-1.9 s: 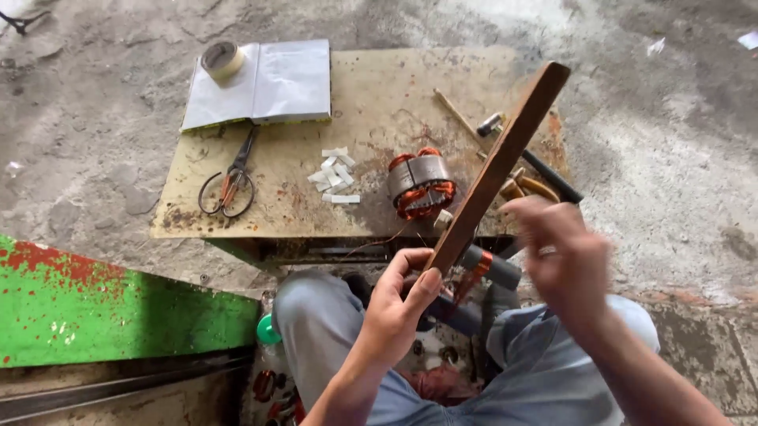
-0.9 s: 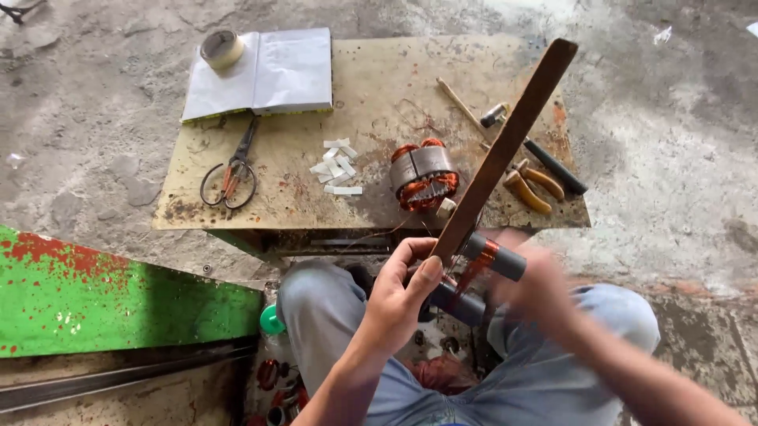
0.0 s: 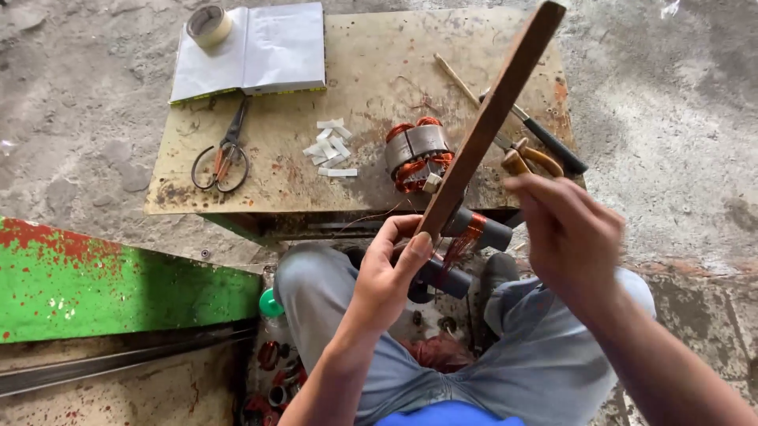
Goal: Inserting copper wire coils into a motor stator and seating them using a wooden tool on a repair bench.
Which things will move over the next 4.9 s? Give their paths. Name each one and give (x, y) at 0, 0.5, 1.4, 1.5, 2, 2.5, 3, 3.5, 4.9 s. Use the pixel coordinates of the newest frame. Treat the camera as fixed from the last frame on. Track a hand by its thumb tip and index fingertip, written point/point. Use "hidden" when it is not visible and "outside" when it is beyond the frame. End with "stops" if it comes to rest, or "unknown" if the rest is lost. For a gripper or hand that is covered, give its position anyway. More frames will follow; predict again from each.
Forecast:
right hand: (517, 194)/(509, 187) (447, 315)/(429, 315) (454, 279)/(445, 280) (490, 216)/(478, 210) (520, 258)/(505, 262) (444, 333)/(444, 322) (505, 197)/(487, 188) (426, 338)/(419, 323) (504, 187)/(495, 180)

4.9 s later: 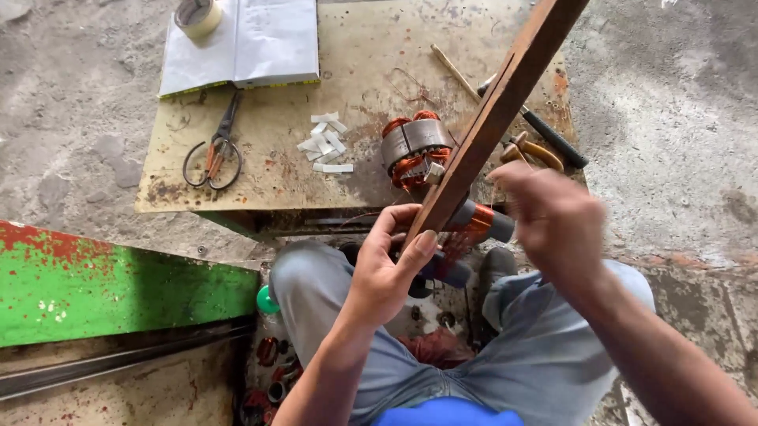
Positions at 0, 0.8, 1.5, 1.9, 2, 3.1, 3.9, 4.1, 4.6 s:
wooden coil winding jig with two grey pegs: (486, 133) (485, 137) (477, 134) (476, 137) (481, 127) (471, 132) (471, 121) (472, 131) (477, 135)
right hand: (507, 183)/(497, 176) (434, 327)/(417, 315) (452, 302)/(433, 306) (500, 245)/(483, 248) (485, 242)/(465, 247) (520, 228)/(497, 238) (445, 309)/(434, 306) (484, 200)/(470, 188) (474, 281)/(454, 283)

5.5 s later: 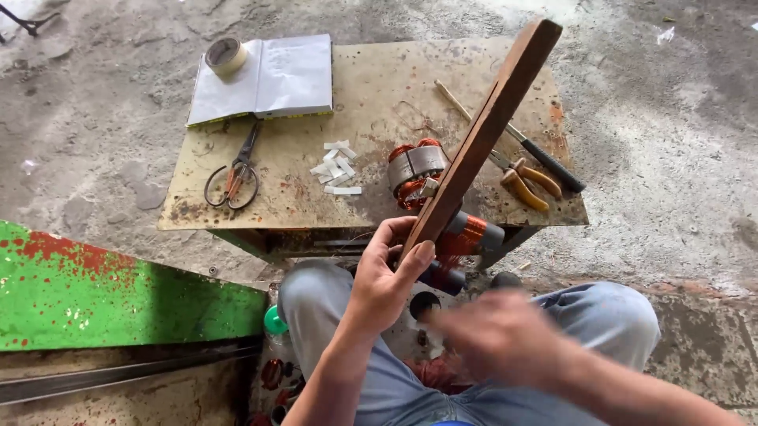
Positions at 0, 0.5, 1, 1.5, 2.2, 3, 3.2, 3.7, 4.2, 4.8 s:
right hand: (442, 325)/(424, 323) (470, 270)/(457, 271) (517, 211)/(499, 212) (425, 351)/(414, 341) (495, 219)/(477, 206) (514, 220)/(497, 224) (446, 310)/(433, 318) (439, 327)/(437, 330) (458, 287)/(454, 285) (440, 331)/(423, 317)

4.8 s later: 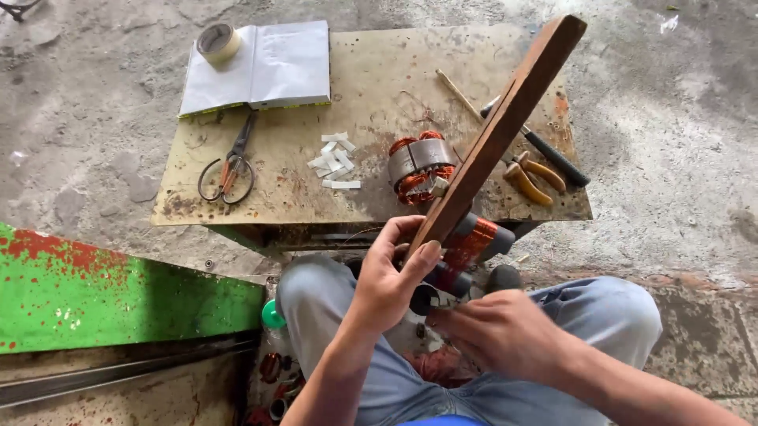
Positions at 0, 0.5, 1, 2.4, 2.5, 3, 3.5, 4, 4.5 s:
wooden coil winding jig with two grey pegs: (487, 151) (489, 147) (490, 146) (480, 150) (485, 148) (473, 143) (479, 146) (480, 143) (489, 148)
left hand: (435, 248)/(432, 224) (433, 248)/(433, 226) (439, 247)/(436, 225) (427, 246)/(429, 223) (424, 246)/(433, 226) (416, 241)/(424, 224) (423, 242)/(427, 222) (426, 241)/(431, 222) (430, 245)/(434, 225)
right hand: (446, 334)/(429, 319) (458, 311)/(437, 307) (489, 245)/(500, 236) (526, 206)/(515, 196) (488, 283)/(447, 264) (511, 208)/(492, 209) (494, 284)/(468, 279) (438, 333)/(428, 323) (470, 293)/(458, 292)

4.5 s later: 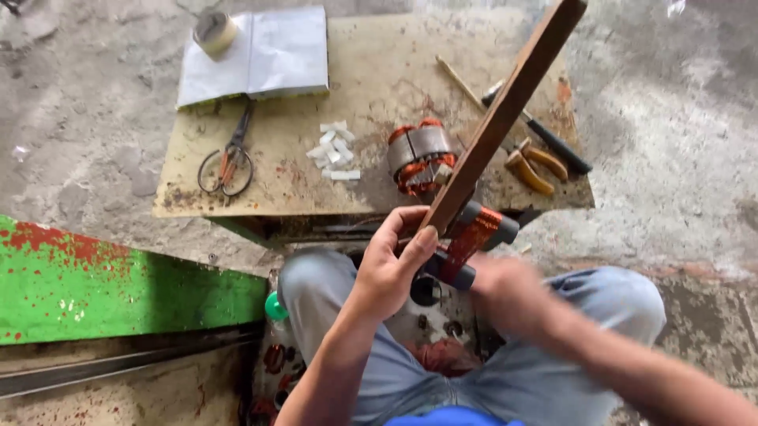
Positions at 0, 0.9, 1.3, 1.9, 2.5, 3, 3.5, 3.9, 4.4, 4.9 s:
right hand: (471, 283)/(459, 283) (463, 302)/(452, 299) (462, 309)/(451, 304) (446, 325)/(431, 309) (447, 315)/(428, 306) (468, 279)/(453, 280) (536, 181)/(524, 179) (488, 263)/(469, 260) (521, 234)/(512, 237) (435, 322)/(427, 314)

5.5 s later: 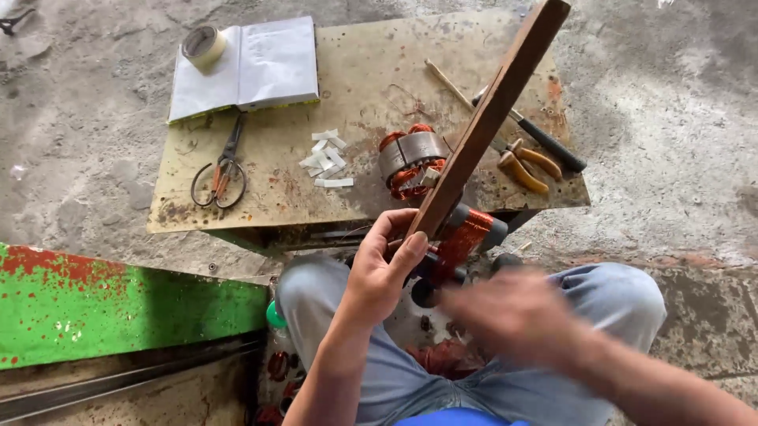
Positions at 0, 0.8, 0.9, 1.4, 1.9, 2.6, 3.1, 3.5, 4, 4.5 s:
wooden coil winding jig with two grey pegs: (477, 138) (473, 131) (474, 135) (473, 129) (467, 132) (475, 128) (457, 127) (473, 135) (478, 134) (480, 137)
right hand: (461, 297)/(451, 284) (470, 249)/(453, 250) (442, 305)/(414, 305) (473, 253)/(461, 255) (505, 197)/(495, 190) (439, 295)/(428, 283) (514, 191)/(502, 185) (508, 200)/(496, 197) (432, 323)/(413, 329) (522, 210)/(510, 195)

